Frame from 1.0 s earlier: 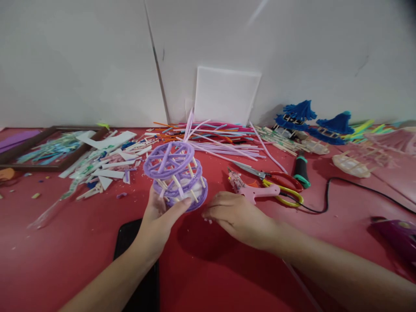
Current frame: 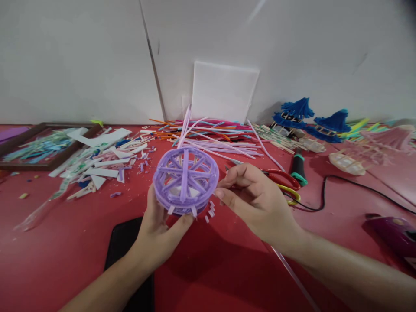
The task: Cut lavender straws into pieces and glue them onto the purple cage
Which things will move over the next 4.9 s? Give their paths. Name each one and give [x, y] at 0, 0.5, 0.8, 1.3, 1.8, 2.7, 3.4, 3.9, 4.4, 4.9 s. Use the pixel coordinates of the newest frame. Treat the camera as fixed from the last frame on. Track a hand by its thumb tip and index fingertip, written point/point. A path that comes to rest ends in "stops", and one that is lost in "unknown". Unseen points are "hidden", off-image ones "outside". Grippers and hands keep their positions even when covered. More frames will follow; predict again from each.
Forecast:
purple pipe-cleaner cage: [186, 181] [186, 181] [186, 181] [185, 182] [185, 183] [182, 185] [174, 180] [169, 182] [175, 180] [180, 181]
pink hot glue gun: [273, 186] [273, 186] [273, 186] [273, 186] [273, 186] [273, 186] [273, 186] [243, 188] [273, 210] [264, 236]
left hand: [191, 210]/[171, 176] [191, 210]/[171, 177] [192, 210]/[172, 178] [192, 209]/[172, 178] [191, 209]/[171, 180] [185, 211]/[177, 193] [191, 205]/[177, 177] [195, 205]/[176, 187] [199, 204]/[171, 178] [200, 210]/[167, 181]
right hand: [217, 190]/[226, 186] [215, 193]/[227, 190] [213, 192]/[226, 186] [212, 193]/[228, 187] [210, 196]/[227, 187] [213, 193]/[217, 189] [248, 194]/[232, 184] [256, 192]/[243, 180] [257, 212]/[250, 208] [258, 222]/[247, 215]

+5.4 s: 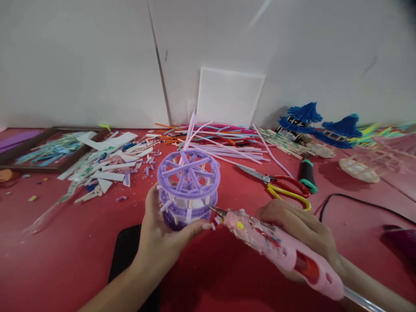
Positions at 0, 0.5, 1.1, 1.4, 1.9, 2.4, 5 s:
purple pipe-cleaner cage: [188, 186] [187, 187] [185, 186] [172, 181] [169, 178] [170, 180] hidden
pink hot glue gun: [280, 248] [280, 244] [277, 243] [260, 214] [246, 195] [251, 194] [251, 194]
left hand: [207, 217]/[173, 184] [206, 216]/[173, 184] [204, 214]/[172, 185] [192, 199]/[164, 180] [190, 195]/[165, 177] [188, 196]/[165, 180] unknown
right hand: [268, 228]/[260, 229] [268, 225]/[264, 229] [267, 224]/[264, 230] [261, 212]/[252, 201] [242, 209]/[231, 199] [210, 233]/[210, 224] [217, 213]/[215, 222]

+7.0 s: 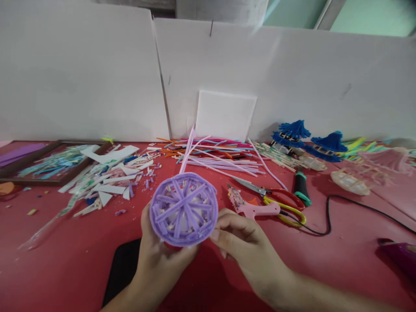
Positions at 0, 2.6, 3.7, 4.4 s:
purple pipe-cleaner cage: [184, 209] [185, 213] [180, 211] [191, 219]
pink hot glue gun: [247, 207] [286, 254] [281, 247] [245, 215]
left hand: [194, 232]/[167, 202] [204, 243]/[185, 198] [205, 242]/[187, 211] [208, 252]/[190, 216]
right hand: [208, 232]/[210, 241] [273, 255]/[262, 247] [273, 249]/[271, 249] [227, 238]/[222, 243]

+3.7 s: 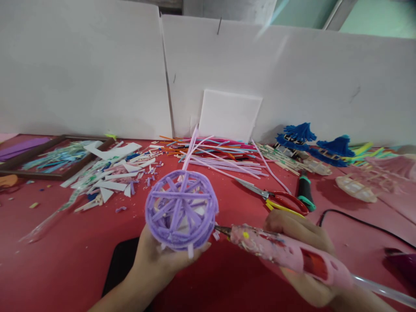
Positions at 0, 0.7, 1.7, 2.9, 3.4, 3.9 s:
purple pipe-cleaner cage: [181, 211] [192, 219] [196, 231] [179, 207] [177, 200] [174, 199]
pink hot glue gun: [286, 252] [248, 217] stops
left hand: [206, 243]/[189, 211] [209, 254]/[192, 216] [213, 262]/[200, 245] [206, 241]/[191, 211] [196, 218]/[180, 197] [195, 217]/[180, 196]
right hand: [276, 254]/[274, 254] [230, 241]/[223, 245] [227, 249]/[248, 281] [207, 161]/[218, 179] [206, 186]/[198, 182] [217, 223]/[211, 214]

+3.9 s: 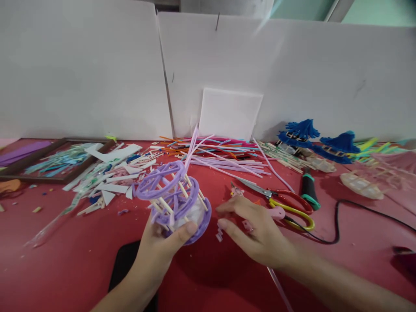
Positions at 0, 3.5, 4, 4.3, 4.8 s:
purple pipe-cleaner cage: [176, 202] hidden [186, 224] [186, 220] [186, 212]
right hand: [220, 225]/[213, 216] [222, 229]/[228, 237] [224, 221]/[226, 234] [217, 227]/[227, 239] [218, 220]/[219, 215]

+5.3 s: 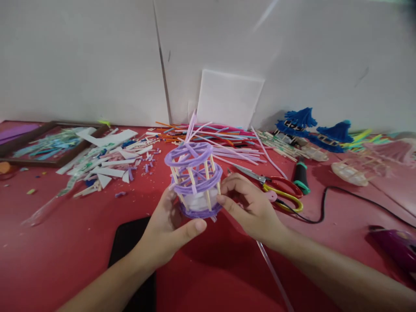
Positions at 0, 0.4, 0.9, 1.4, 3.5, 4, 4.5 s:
purple pipe-cleaner cage: [195, 181] [178, 178] [185, 180] [191, 186] [173, 177] [177, 180] [186, 182]
pink hot glue gun: [266, 196] [266, 196] [244, 195] [276, 229] [248, 193] [243, 188] [243, 188]
left hand: [204, 216]/[194, 185] [201, 204]/[185, 182] [207, 212]/[188, 184] [210, 216]/[180, 189] [198, 199]/[183, 183] [201, 205]/[179, 182] [201, 207]/[176, 187]
right hand: [219, 198]/[221, 199] [248, 197]/[234, 182] [258, 202]/[248, 188] [260, 225]/[256, 217] [256, 202]/[248, 189] [223, 213]/[220, 214] [219, 211]/[217, 213]

